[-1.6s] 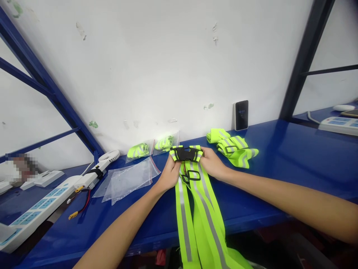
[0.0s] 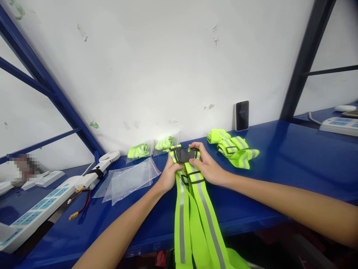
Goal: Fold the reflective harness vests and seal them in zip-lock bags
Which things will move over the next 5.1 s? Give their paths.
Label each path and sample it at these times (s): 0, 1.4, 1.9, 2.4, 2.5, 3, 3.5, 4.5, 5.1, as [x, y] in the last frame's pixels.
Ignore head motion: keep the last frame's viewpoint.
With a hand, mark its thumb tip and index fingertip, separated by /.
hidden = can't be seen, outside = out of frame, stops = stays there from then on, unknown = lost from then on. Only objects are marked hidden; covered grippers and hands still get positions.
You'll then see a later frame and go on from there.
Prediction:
left hand: [184, 164]/[181, 150] [181, 152]/[177, 142] [180, 153]/[175, 142] [182, 156]/[179, 146] [180, 154]/[177, 147] [182, 162]/[177, 154] [186, 157]/[184, 150] [184, 161]/[170, 140] [187, 167]/[182, 156]
right hand: [191, 159]/[190, 148] [190, 159]/[183, 152] [190, 160]/[186, 149] [188, 160]/[184, 149] [189, 160]/[186, 141] [194, 160]/[184, 146] [193, 158]/[188, 145] [193, 154]/[188, 143] [190, 160]/[189, 152]

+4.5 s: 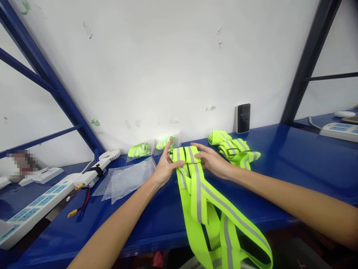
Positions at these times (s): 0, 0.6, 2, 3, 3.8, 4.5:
neon yellow reflective harness vest: [199, 191] [198, 191] [199, 186] [196, 172] [187, 165] [185, 163]
left hand: [185, 161]/[172, 140] [189, 167]/[183, 156] [183, 161]/[181, 153] [187, 158]/[184, 150] [179, 152]/[172, 146] [183, 155]/[178, 147]
right hand: [194, 154]/[190, 143] [191, 160]/[190, 152] [192, 161]/[186, 148] [191, 162]/[190, 143] [190, 154]/[189, 160] [190, 163]/[188, 148]

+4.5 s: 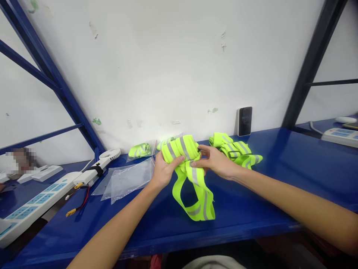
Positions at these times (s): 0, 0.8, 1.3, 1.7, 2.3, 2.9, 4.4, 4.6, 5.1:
neon yellow reflective harness vest: [187, 164] [184, 166] [187, 169] [188, 169] [193, 163] [197, 155] [191, 159] stops
left hand: [185, 156]/[180, 148] [184, 160]/[178, 147] [188, 163]/[186, 156] [187, 164]/[185, 156] [184, 165]/[187, 155] [197, 176]/[195, 151] [200, 172]/[191, 157] [196, 170]/[189, 159] [189, 169]/[188, 160]
right hand: [192, 165]/[190, 149] [197, 168]/[186, 151] [196, 168]/[195, 148] [197, 166]/[193, 167] [199, 159]/[192, 157] [203, 156]/[198, 145] [194, 161]/[193, 142] [196, 164]/[193, 140] [197, 168]/[189, 158]

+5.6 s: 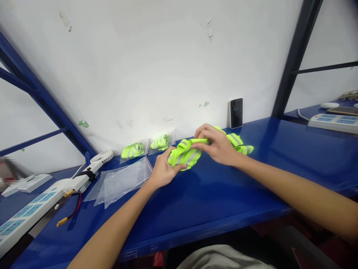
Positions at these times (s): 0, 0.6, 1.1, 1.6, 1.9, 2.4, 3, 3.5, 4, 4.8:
neon yellow reflective harness vest: [186, 154] [193, 170] [196, 178] [190, 160] [189, 159] [190, 156] [191, 155] [190, 169] [187, 168] [187, 164]
clear zip-lock bag: [128, 182] [128, 182] [128, 182] [128, 182] [129, 181] [130, 180] [158, 168] [161, 169] stops
left hand: [186, 166]/[180, 155] [196, 185]/[192, 170] [186, 178]/[190, 176] unknown
right hand: [192, 146]/[199, 147] [188, 150]/[197, 156] [187, 164]/[179, 162] [186, 157]/[186, 156] [186, 153]/[186, 154] [186, 151]/[186, 146] [188, 150]/[187, 146] [185, 164]/[186, 155] [188, 159]/[187, 152] [186, 156]/[188, 151]

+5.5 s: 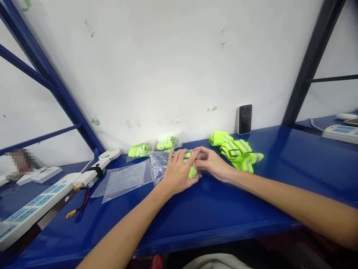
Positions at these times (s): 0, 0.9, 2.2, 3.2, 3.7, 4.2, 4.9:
neon yellow reflective harness vest: [189, 165] [169, 168] [199, 185] [205, 190] [198, 190] stops
clear zip-lock bag: [172, 166] [174, 168] [199, 185] [206, 187] [198, 188] stops
left hand: [200, 176]/[199, 151] [199, 175]/[203, 151] [190, 168]/[191, 164] [188, 160]/[188, 165] [187, 156]/[186, 162] [190, 159]/[190, 161] [188, 159]/[190, 162]
right hand: [193, 164]/[194, 154] [197, 168]/[198, 176] [199, 166]/[197, 163] [194, 159]/[194, 163] stops

